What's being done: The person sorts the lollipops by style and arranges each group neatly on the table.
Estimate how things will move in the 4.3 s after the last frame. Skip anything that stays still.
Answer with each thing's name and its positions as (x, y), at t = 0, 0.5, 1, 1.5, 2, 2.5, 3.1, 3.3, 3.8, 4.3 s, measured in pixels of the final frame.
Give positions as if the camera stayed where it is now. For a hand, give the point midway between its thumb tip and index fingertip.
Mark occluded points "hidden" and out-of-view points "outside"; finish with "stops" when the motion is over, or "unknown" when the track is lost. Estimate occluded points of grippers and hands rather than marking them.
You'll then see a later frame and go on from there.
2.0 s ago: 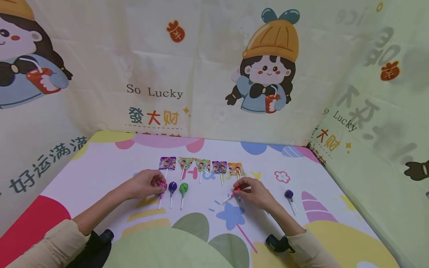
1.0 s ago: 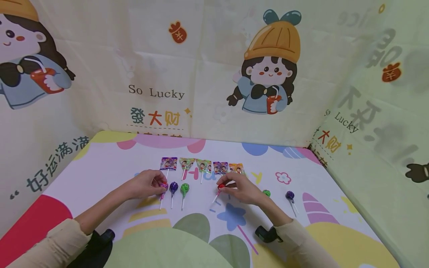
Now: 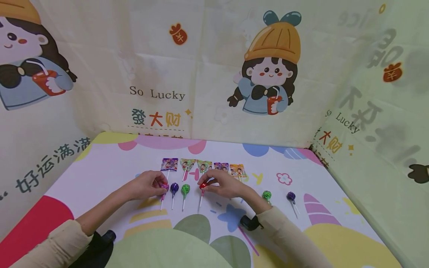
right hand: (200, 189) (195, 190) (193, 189) (193, 190) (198, 189) (208, 193) (219, 193) (223, 193) (234, 193) (247, 191)

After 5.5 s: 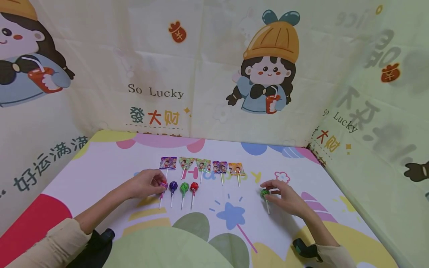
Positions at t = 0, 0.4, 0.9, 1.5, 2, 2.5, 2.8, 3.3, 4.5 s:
green round lollipop: (265, 194) (265, 194) (264, 195) (262, 192) (256, 190) (248, 186) (243, 185) (235, 185) (213, 187)
right hand: (264, 194) (263, 196) (263, 196) (261, 193) (255, 190) (247, 187) (242, 186) (233, 185) (210, 187)

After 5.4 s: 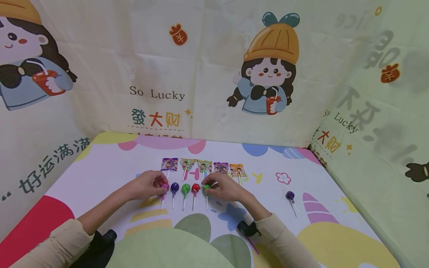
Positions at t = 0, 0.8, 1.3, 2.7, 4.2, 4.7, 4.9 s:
right hand: (203, 190) (210, 190) (224, 193) (248, 191) (282, 188) (289, 194) (290, 196)

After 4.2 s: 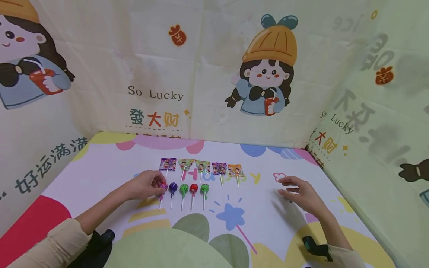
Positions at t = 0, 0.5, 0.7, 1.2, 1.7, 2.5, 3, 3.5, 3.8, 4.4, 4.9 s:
dark purple round lollipop: (288, 196) (288, 196) (288, 196) (288, 196) (286, 195) (273, 191) (262, 190) (253, 188) (247, 187) (238, 187) (231, 187)
right hand: (280, 189) (287, 194) (288, 196) (287, 197) (285, 196) (270, 193) (261, 191) (250, 190) (244, 189) (235, 188) (228, 188)

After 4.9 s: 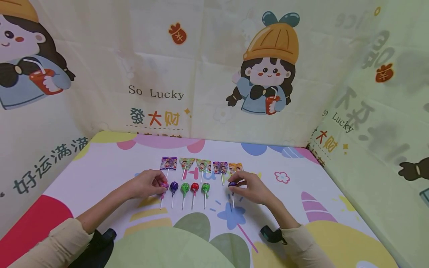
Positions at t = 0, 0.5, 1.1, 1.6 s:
dark purple round lollipop: (232, 186) (222, 188) (218, 188) hidden
right hand: (229, 187) (219, 189) (214, 189) unknown

